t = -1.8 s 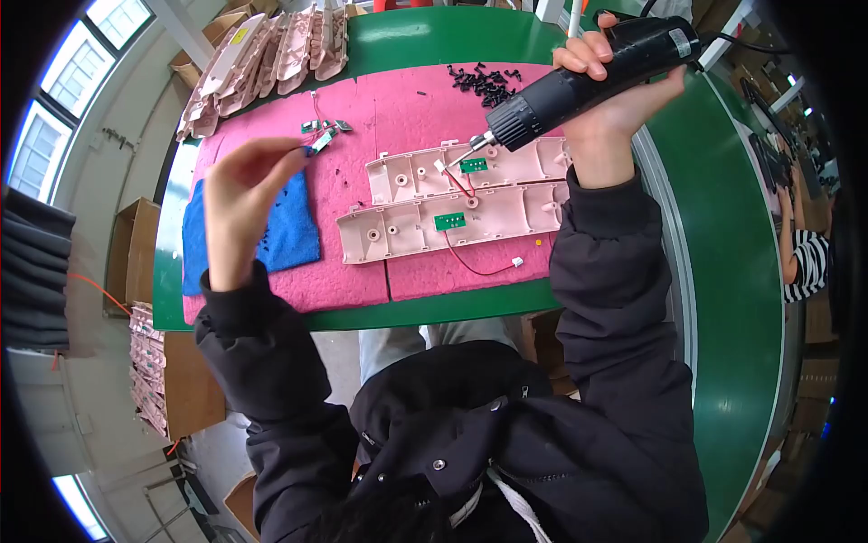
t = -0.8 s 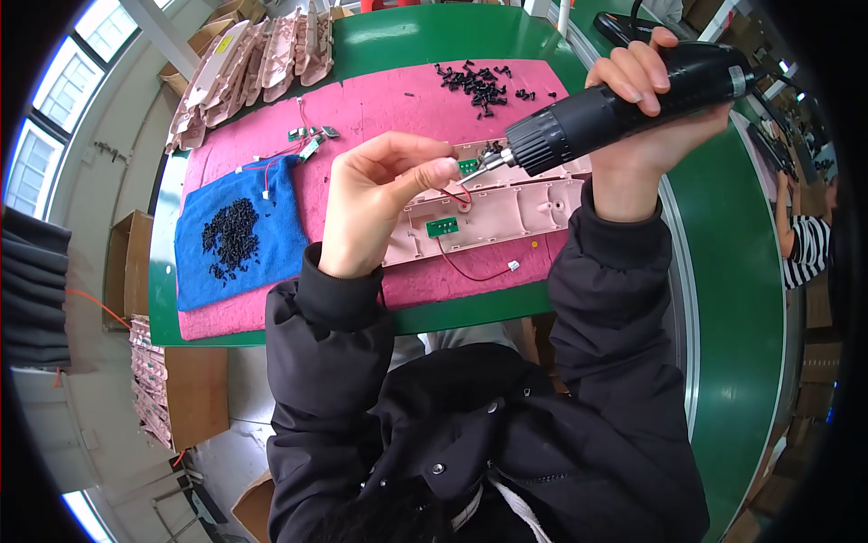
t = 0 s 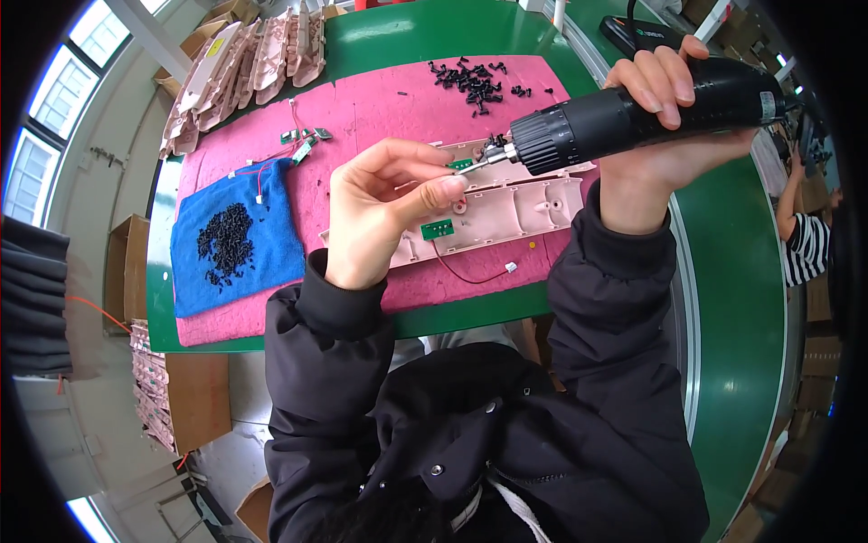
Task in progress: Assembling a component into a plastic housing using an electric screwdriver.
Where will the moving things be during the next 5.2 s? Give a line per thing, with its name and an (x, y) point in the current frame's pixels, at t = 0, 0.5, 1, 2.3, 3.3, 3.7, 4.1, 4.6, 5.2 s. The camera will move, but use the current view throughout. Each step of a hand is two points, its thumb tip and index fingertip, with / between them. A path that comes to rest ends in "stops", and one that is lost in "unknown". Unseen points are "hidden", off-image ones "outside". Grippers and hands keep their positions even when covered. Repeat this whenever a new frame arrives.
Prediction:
black electric screwdriver: (635, 117) (581, 120) (439, 161) (399, 208) (464, 182) (452, 189) (429, 198) (385, 220) (334, 235)
pink plastic housing with circuit board: (450, 225) (450, 225) (422, 231) (423, 235) stops
left hand: (458, 187)/(448, 166) (400, 236)/(393, 210) (382, 244)/(380, 226) (349, 285)/(348, 267) (343, 265)/(334, 252) (355, 268)/(339, 261) (361, 270)/(345, 260) (365, 254)/(346, 231) (368, 265)/(350, 235)
right hand: (753, 121)/(699, 49) (735, 164)/(591, 34) (609, 175)/(407, 106) (475, 143)/(359, 119) (576, 139)/(481, 71) (577, 153)/(463, 74) (491, 196)/(462, 108) (443, 228)/(364, 177) (331, 243)/(321, 220)

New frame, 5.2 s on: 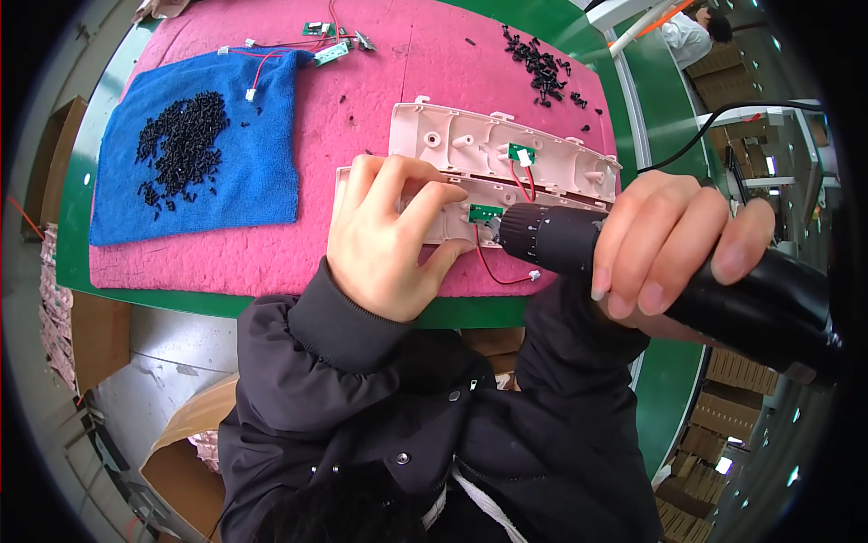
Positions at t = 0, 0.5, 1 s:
black electric screwdriver: (665, 271) (622, 369) (514, 316)
left hand: (447, 246)/(454, 199) (425, 263)/(423, 222) (405, 248)/(398, 214)
right hand: (752, 331)/(722, 273) (646, 404)/(623, 377) (529, 419)/(523, 366)

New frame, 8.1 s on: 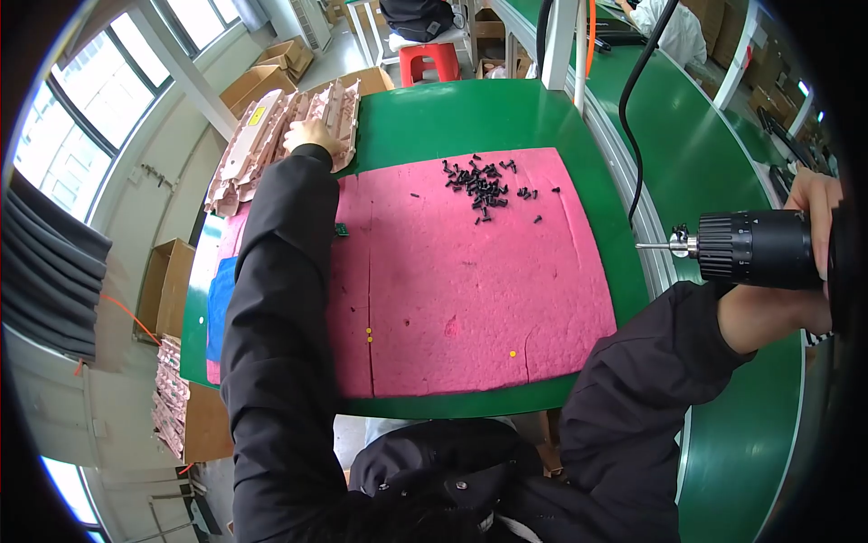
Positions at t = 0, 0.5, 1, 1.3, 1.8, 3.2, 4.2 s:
black electric screwdriver: (776, 248) (793, 290) (805, 333) hidden hidden hidden (807, 222)
pink plastic housing: (315, 119) (294, 95) (426, 364) (485, 386) (465, 358) (562, 342) (490, 362)
pink plastic housing: (331, 114) (320, 113) (464, 397) (499, 392) (546, 383) (597, 306) (498, 322)
left hand: (336, 145)/(309, 135) (316, 163)/(289, 147) (465, 458)/(428, 438) (462, 477)/(501, 423) (474, 366)/(517, 357) (572, 401)/(584, 370) (440, 396)/(446, 353)

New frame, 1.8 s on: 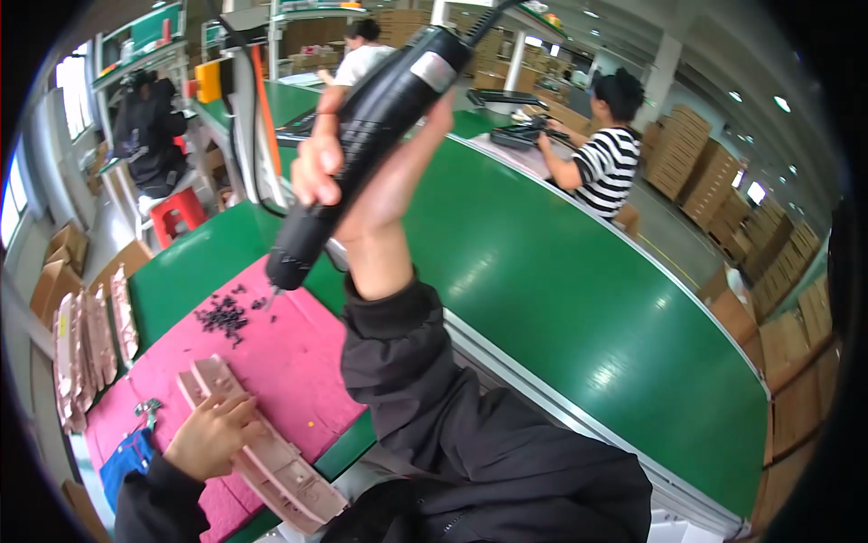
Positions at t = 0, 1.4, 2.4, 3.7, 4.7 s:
black electric screwdriver: (364, 152) (391, 124) (307, 189) (285, 197) (285, 230)
pink plastic housing: (251, 455) (290, 404) (279, 447) (269, 457) (269, 457)
pink plastic housing: (271, 437) (267, 367) (245, 416) (243, 426) (243, 426)
left hand: (237, 454)/(257, 432) (312, 438)/(302, 413) (243, 488)/(219, 456) (152, 310)/(155, 316) (190, 404)/(185, 395)
right hand: (469, 100)/(332, 102) (464, 101)/(358, 106) (406, 105)/(285, 123) (347, 118)/(267, 125) (336, 140)/(264, 152)

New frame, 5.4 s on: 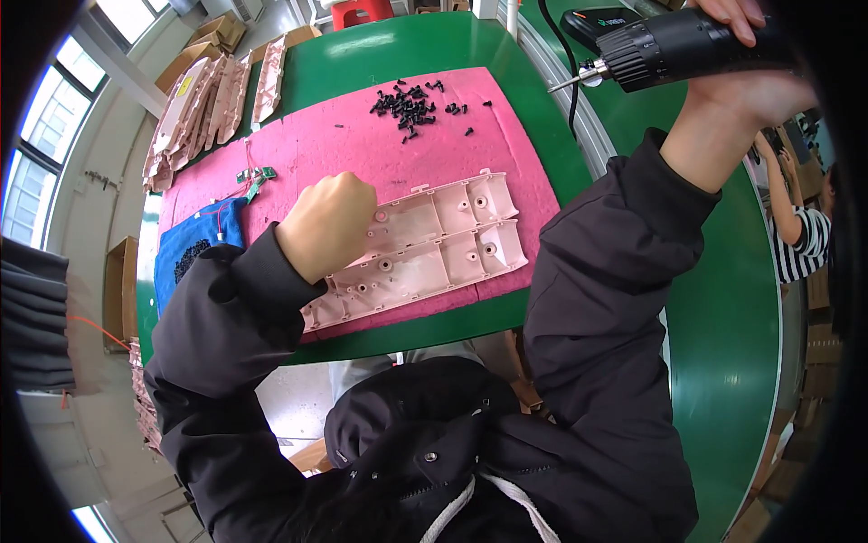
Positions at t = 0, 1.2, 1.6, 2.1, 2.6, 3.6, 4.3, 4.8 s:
black electric screwdriver: (692, 43) hidden (705, 50) (710, 40) (647, 21) (562, 59) hidden hidden
left hand: (352, 228)/(353, 222) (359, 292)/(360, 292) (364, 308)/(359, 302) (355, 326)/(363, 291) (396, 233)/(397, 175) (385, 232)/(372, 218) (478, 141)/(471, 139) (433, 146)/(429, 135)

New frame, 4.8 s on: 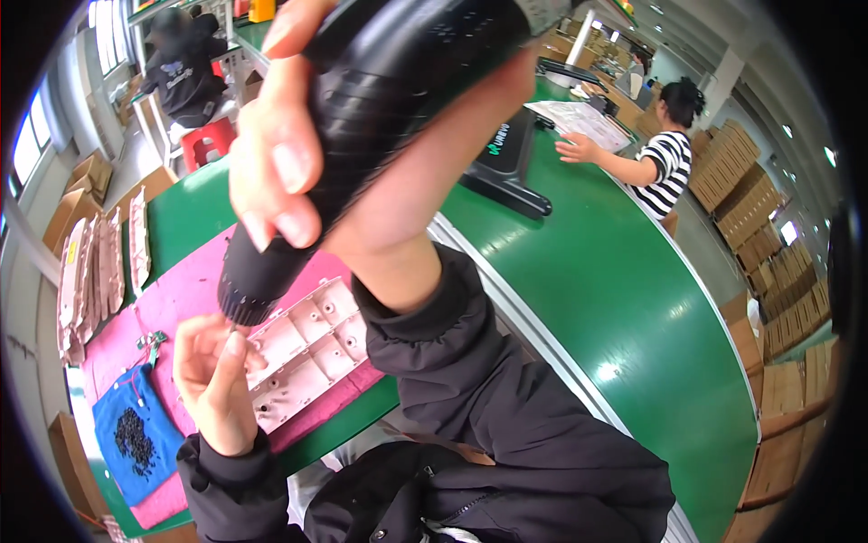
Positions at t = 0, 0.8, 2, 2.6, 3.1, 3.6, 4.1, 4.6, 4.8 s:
black electric screwdriver: (366, 122) (248, 167) (229, 249) (321, 175) (292, 194) (320, 187) (326, 210) (259, 310) (230, 408)
green circuit board with red wire: hidden hidden hidden (94, 340) (68, 352) (65, 363) (141, 427) (238, 437) (235, 442)
green circuit board with red wire: hidden hidden hidden hidden (101, 324) (149, 315) stops
left hand: (228, 338)/(225, 329) (190, 362)/(200, 347) (142, 353)/(127, 326) (80, 339)/(81, 331) (72, 354)/(66, 344) (74, 366)/(64, 343) (143, 435)/(122, 409) (238, 449)/(231, 436) (234, 450)/(226, 439)
right hand: (559, 57)/(241, 43) (607, 76)/(146, 20) (619, 55)/(102, 145) (578, 12)/outside (583, 10)/(217, 16) (605, 20)/outside (543, 58)/(294, 27) (296, 292)/(178, 247) (237, 447)/(181, 389)

